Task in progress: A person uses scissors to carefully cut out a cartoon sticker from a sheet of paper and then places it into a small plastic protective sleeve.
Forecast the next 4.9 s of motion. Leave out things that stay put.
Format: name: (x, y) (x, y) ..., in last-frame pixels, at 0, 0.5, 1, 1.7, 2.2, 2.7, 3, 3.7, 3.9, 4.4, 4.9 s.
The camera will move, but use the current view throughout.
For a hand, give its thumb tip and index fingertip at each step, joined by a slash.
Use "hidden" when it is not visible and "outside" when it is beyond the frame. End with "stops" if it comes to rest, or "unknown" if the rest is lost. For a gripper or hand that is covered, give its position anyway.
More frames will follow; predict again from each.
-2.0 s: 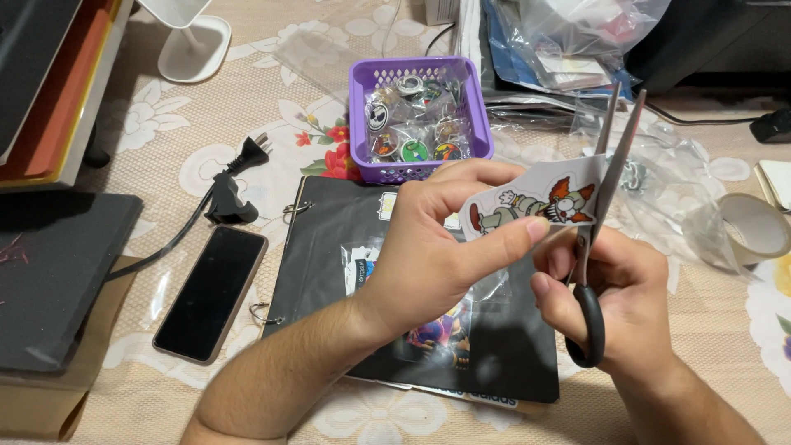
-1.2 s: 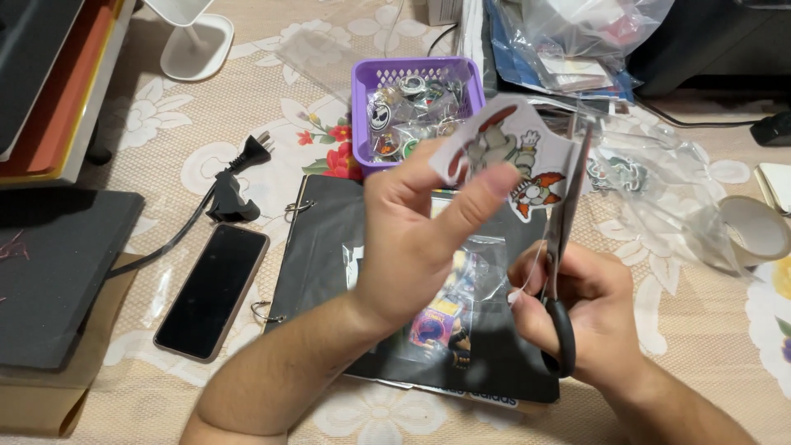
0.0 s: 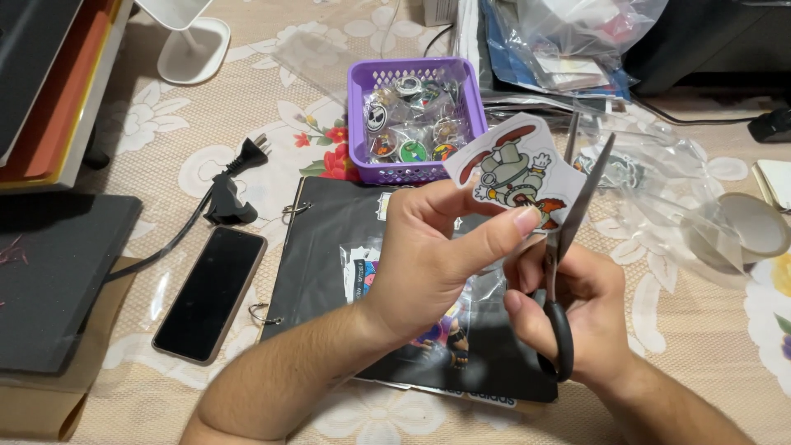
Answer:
black-handled scissors: (551, 257) (538, 262) (532, 262) (543, 268) (545, 267) (543, 270) (542, 271) (572, 264) (574, 263) (583, 262) (583, 259)
cartoon clown sticker: (514, 177) (534, 167) (542, 168) (548, 184) (548, 188) (541, 199) (521, 199) (526, 221) (529, 226) (543, 235) (547, 241)
left hand: (537, 217)/(531, 236) (524, 207)/(509, 219) (521, 206)/(512, 210) (530, 220)/(523, 220) (534, 224)/(525, 228) (541, 237)/(526, 225) (527, 212)/(530, 184) (542, 229)/(541, 231) (545, 234)/(543, 238) (556, 246)/(549, 260) (566, 264)/(551, 255)
right hand: (506, 293)/(534, 297) (496, 304)/(523, 304) (493, 307)/(519, 307) (503, 305)/(528, 303) (504, 303)/(535, 305) (501, 307)/(525, 303) (502, 309)/(526, 303) (527, 299)/(548, 299) (529, 296)/(552, 295) (534, 288)/(549, 287) (533, 292)/(545, 287)

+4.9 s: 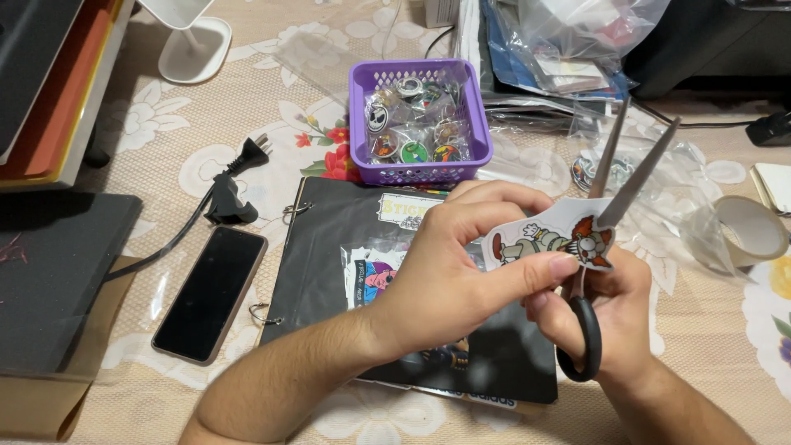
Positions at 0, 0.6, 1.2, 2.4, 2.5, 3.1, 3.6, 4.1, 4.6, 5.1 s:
black-handled scissors: (583, 260) (584, 256) (566, 262) (549, 264) (549, 261) (553, 258) (549, 260) (552, 261) stops
cartoon clown sticker: (548, 241) (536, 220) (517, 195) (547, 181) (547, 180) (555, 176) (560, 176) (567, 184) stops
left hand: (566, 264)/(552, 255) (545, 237)/(546, 218) (521, 202)/(517, 200) (527, 220)/(519, 241) (530, 221)/(523, 240) (532, 220)/(527, 231) (526, 212)/(530, 200) (530, 219)/(534, 222) (524, 219)/(521, 216) (521, 220)/(513, 220)
right hand: (533, 292)/(545, 288) (531, 290)/(540, 272) (520, 296)/(551, 300) (505, 297)/(535, 300) (505, 294)/(536, 297) (507, 291)/(537, 300) (508, 297)/(533, 298) (511, 294)/(534, 295) (512, 302)/(532, 297) (517, 307)/(539, 308)

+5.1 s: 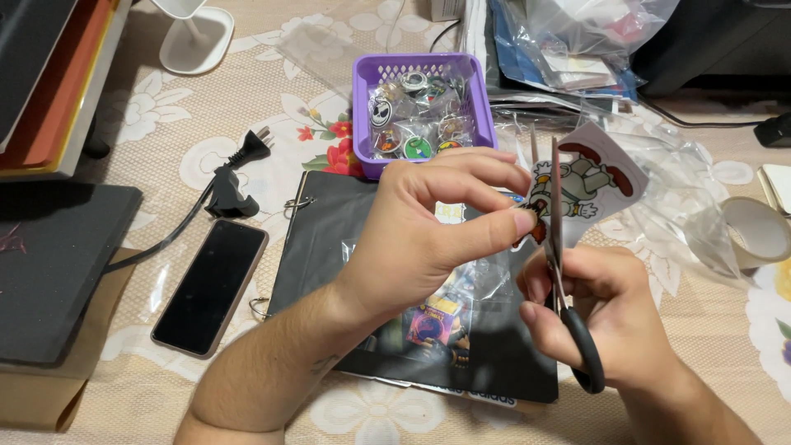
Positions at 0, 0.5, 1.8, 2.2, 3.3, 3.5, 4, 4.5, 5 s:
black-handled scissors: (555, 266) (563, 272) (565, 270) (556, 270) (565, 269) (559, 269) (572, 262) stops
cartoon clown sticker: (578, 187) (582, 203) (583, 208) (563, 205) (559, 210) (557, 208) (545, 211) stops
left hand: (529, 219)/(521, 219) (532, 233)/(524, 234) (543, 247)/(534, 217) (531, 219)/(523, 214) (534, 221)/(527, 221) (533, 223)/(525, 221) (550, 231)/(536, 269) (556, 237)/(533, 279) (556, 236)/(534, 275)
right hand: (521, 307)/(544, 308) (530, 314)/(554, 313) (531, 307)/(557, 311) (526, 307)/(552, 311) (532, 309)/(541, 302) (526, 308)/(537, 303) (533, 299)/(544, 298) stops

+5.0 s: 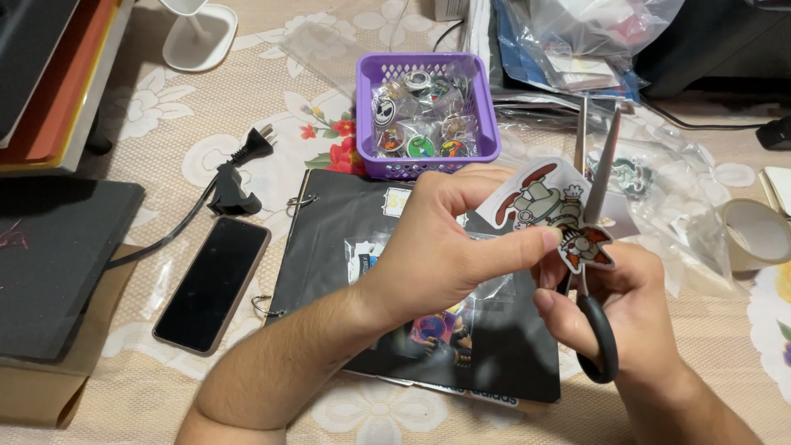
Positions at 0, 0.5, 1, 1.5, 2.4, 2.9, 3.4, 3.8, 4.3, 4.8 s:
cartoon clown sticker: (550, 214) (548, 220) (548, 233) (548, 233) (561, 238) (551, 233) (525, 229) (550, 201) stops
left hand: (564, 235)/(541, 273) (545, 197)/(551, 207) (545, 212)/(541, 215) (545, 212)/(545, 210) (552, 218)/(554, 217) (553, 212)/(548, 204) (540, 200)/(542, 191) (556, 225)/(551, 219) (557, 219)/(530, 267) (552, 226)/(537, 246)
right hand: (536, 293)/(550, 291) (525, 297)/(542, 298) (530, 298)/(546, 298) (531, 303)/(545, 295) (535, 291)/(550, 290) (540, 301)/(548, 287) (531, 309)/(555, 314) (532, 296)/(554, 298) (529, 292)/(546, 287) (535, 295)/(551, 293)

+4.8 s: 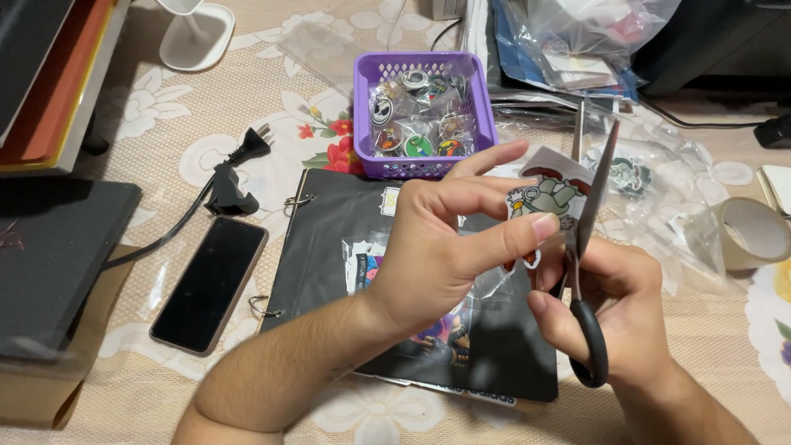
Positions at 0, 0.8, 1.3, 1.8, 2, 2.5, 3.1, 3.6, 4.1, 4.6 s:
black-handled scissors: (572, 260) (572, 270) (575, 282) (572, 282) (570, 280) (572, 275) (581, 261) (580, 262) (571, 266) (570, 266)
cartoon clown sticker: (545, 204) (547, 217) (541, 225) (540, 232) (539, 230) (550, 228) (557, 223) (554, 223) (541, 245) (537, 252)
left hand: (547, 225)/(533, 245) (543, 242)/(509, 247) (540, 252)/(509, 256) (539, 259)/(505, 264) (540, 253)/(504, 262) (548, 251)/(516, 257) (557, 245)/(532, 261) (555, 243)/(531, 260) (539, 210)/(534, 207) (541, 215)/(535, 214)
right hand: (532, 294)/(548, 292) (535, 308)/(558, 307) (548, 320)/(567, 325) (544, 322)/(568, 329) (544, 322)/(562, 324) (537, 317)/(557, 313) (540, 298)/(557, 293) (538, 300)/(556, 299) (536, 307)/(530, 275) (539, 305)/(542, 293)

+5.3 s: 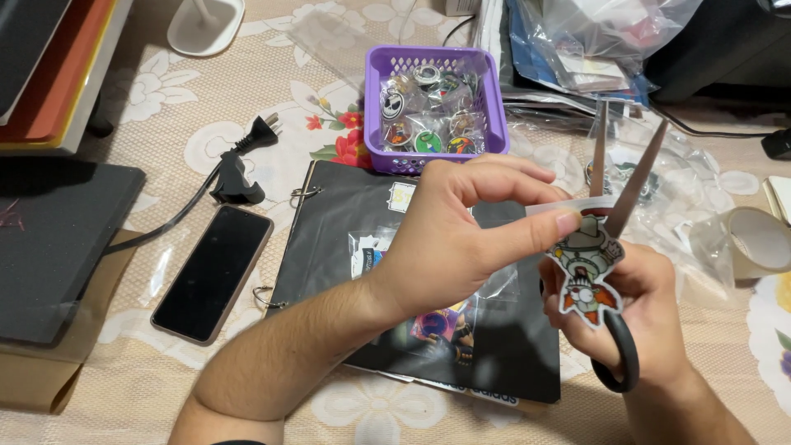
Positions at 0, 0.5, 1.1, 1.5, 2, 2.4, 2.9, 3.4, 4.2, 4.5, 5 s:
black-handled scissors: (596, 265) (594, 265) (587, 266) (589, 262) (594, 261) (592, 260) (596, 258) (596, 259) (579, 266) (592, 253) (581, 255)
cartoon clown sticker: (583, 260) (583, 262) (587, 271) (598, 267) (628, 260) (635, 253) (640, 256) (617, 260) (532, 244) (561, 222) (547, 221)
left hand: (571, 218)/(569, 209) (595, 242)/(579, 203) (571, 222)/(563, 220) (571, 220)/(565, 222) (579, 230)/(569, 229) (582, 236)/(568, 241) (580, 233)/(568, 238) (575, 220)/(567, 228) (554, 184)/(548, 190) (578, 214)/(583, 206) (567, 205)/(561, 242)
right hand: (550, 305)/(555, 286) (551, 300)/(561, 304) (541, 303)/(560, 303) (544, 301)/(559, 291) (553, 296)/(563, 236) (554, 299)/(579, 219) (555, 297)/(564, 257) (553, 295)/(567, 273) (540, 306)/(551, 293) (544, 292)/(560, 276) (533, 290)/(551, 300)

